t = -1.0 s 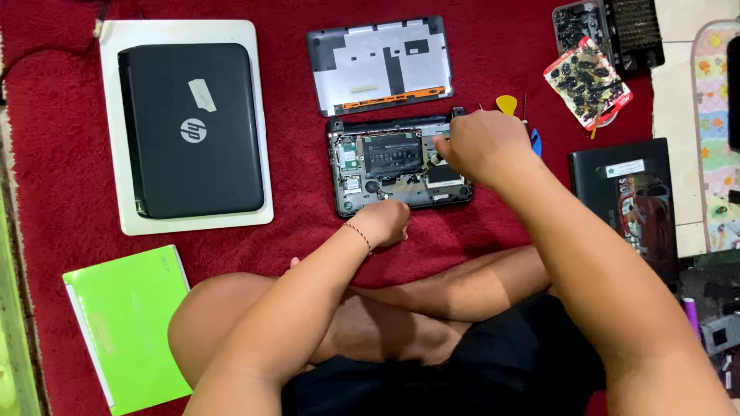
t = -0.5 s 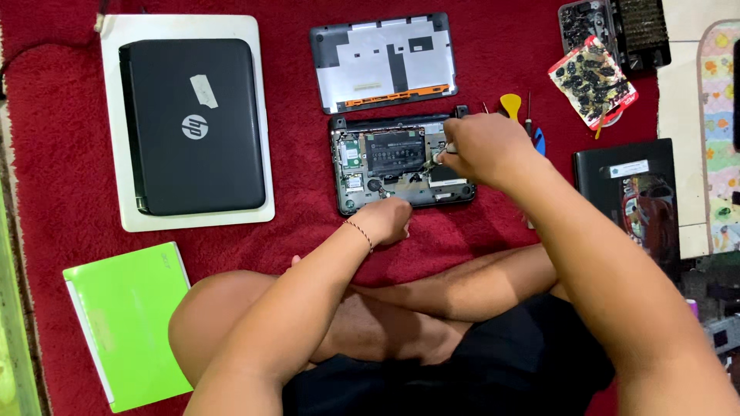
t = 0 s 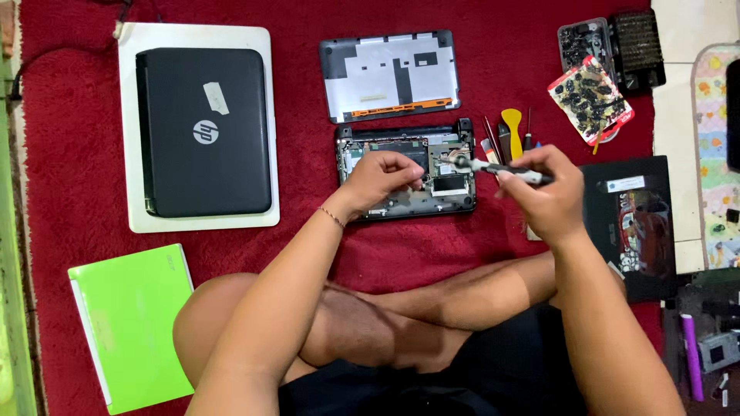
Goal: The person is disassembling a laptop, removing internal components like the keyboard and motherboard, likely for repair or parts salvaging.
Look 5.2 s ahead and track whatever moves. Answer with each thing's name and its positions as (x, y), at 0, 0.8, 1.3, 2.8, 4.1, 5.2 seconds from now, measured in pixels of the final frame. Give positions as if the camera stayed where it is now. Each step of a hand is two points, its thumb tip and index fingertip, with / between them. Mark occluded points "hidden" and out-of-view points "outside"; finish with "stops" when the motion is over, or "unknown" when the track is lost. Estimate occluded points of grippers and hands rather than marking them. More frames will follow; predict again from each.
black and white precision screwdriver: (497, 169) (492, 172) (494, 173) (396, 155) hidden (361, 154)
left hand: (421, 175)/(423, 173) (418, 159)/(420, 165) (421, 166)/(421, 169) (359, 171)/(365, 168) (372, 173)/(369, 121) (380, 163)/(366, 94)
right hand: (488, 177)/(503, 167) (491, 176)/(503, 167) (502, 178)/(511, 168) (398, 157)/(404, 148) (371, 147)/(389, 137) (365, 152)/(372, 128)

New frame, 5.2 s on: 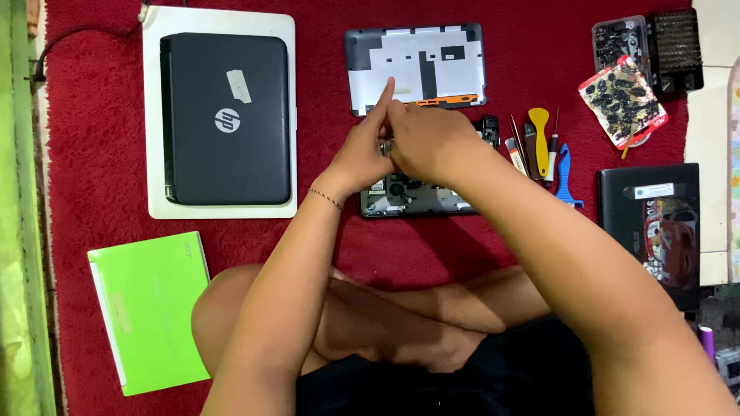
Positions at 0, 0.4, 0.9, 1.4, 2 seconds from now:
black and white precision screwdriver: (386, 148) hidden hidden hidden (438, 246)
left hand: (405, 158)/(395, 86) (415, 166)/(395, 83) (398, 150)/(399, 118) (364, 158)/(355, 132) (373, 140)/(358, 144)
right hand: (391, 146)/(399, 122) (401, 137)/(414, 126) (396, 136)/(396, 101) (401, 152)/(404, 139) (453, 246)/(457, 238)

